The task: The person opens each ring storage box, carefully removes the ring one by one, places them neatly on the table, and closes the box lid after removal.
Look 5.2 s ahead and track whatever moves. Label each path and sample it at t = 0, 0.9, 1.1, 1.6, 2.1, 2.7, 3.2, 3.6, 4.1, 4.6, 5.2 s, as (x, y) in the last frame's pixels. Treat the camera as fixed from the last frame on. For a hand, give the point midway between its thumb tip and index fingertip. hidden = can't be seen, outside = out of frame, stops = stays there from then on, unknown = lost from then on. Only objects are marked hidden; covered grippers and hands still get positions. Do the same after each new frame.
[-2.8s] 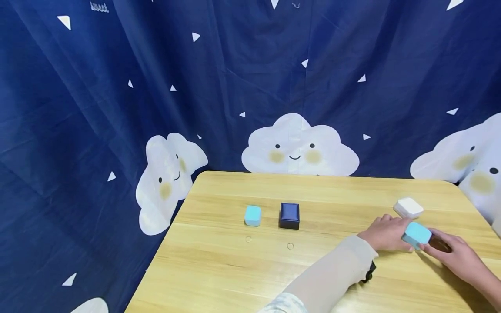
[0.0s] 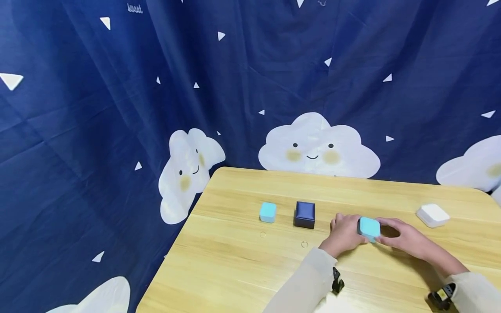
light blue rounded ring box: (369, 229) (352, 222) (350, 221) stops
left hand: (368, 234) (349, 223) stops
right hand: (376, 230) (358, 222) (357, 220) (353, 219) (354, 220) (355, 217) (355, 214) (356, 212) (359, 209) (365, 215) (358, 222)

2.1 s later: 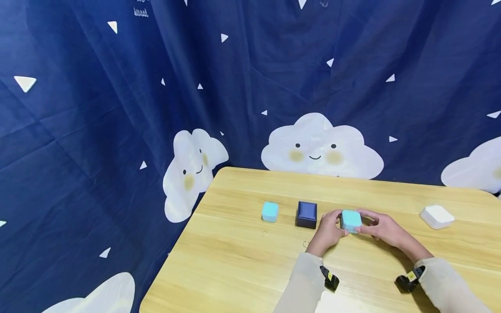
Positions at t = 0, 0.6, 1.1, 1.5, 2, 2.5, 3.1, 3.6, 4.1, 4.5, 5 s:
right hand: (356, 220) (357, 217) (357, 215) (358, 212) (361, 209) (367, 216) (360, 222) (353, 224) stops

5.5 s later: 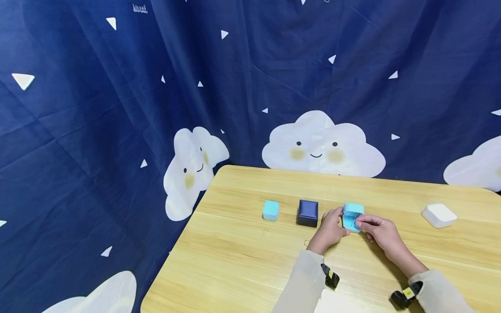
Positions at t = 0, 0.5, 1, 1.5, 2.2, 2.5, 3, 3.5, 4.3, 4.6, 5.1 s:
thin silver ring: (355, 223) (357, 232) (354, 245) (353, 252) stops
right hand: (356, 222) (358, 230) (356, 243) (353, 252) (353, 252) (353, 252) (353, 252) (355, 248) (365, 224) (368, 219) (365, 211)

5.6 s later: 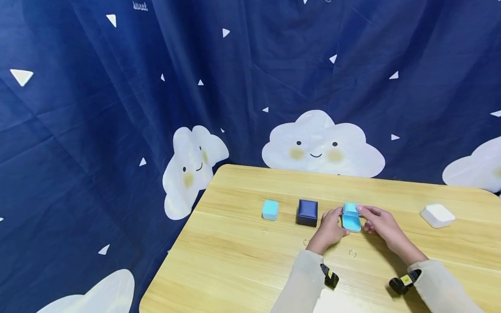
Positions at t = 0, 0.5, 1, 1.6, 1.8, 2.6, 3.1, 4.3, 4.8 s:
left hand: (349, 220) (349, 220) (349, 220) (349, 220) (348, 221) (348, 221) (349, 222) (365, 210) (381, 207)
right hand: (361, 209) (359, 208) (358, 209) (358, 211) (358, 214) (356, 219) (356, 220) (373, 208) (396, 206)

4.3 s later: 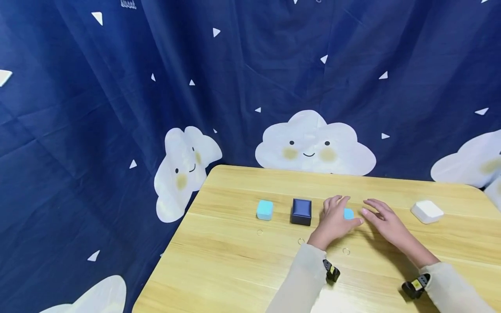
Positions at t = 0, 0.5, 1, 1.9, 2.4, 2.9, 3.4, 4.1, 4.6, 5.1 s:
white ring box: (427, 211) (427, 211) (427, 211) (430, 211) (428, 211) (423, 214) (417, 216) (413, 217) (411, 218) (409, 220)
left hand: (357, 208) (373, 205) (399, 209) (411, 221) (413, 222) (413, 221) (413, 220) (408, 220) (408, 221) (405, 223)
right hand: (365, 206) (387, 204) (408, 201) (433, 209) (433, 213) (428, 215) (419, 218) (422, 217) (416, 218) (410, 220)

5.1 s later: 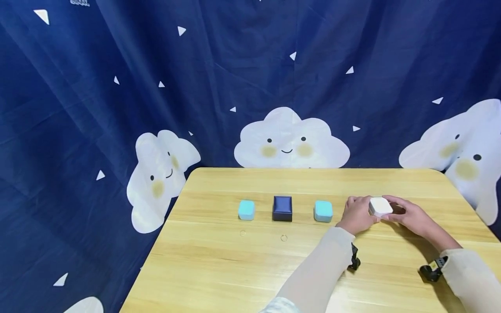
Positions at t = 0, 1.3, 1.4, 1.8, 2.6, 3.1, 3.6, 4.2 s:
white ring box: (380, 208) (372, 215) (371, 216) (367, 216) stops
left hand: (378, 211) (369, 216) (368, 216) (363, 218) stops
right hand: (383, 208) (375, 215) (374, 216) stops

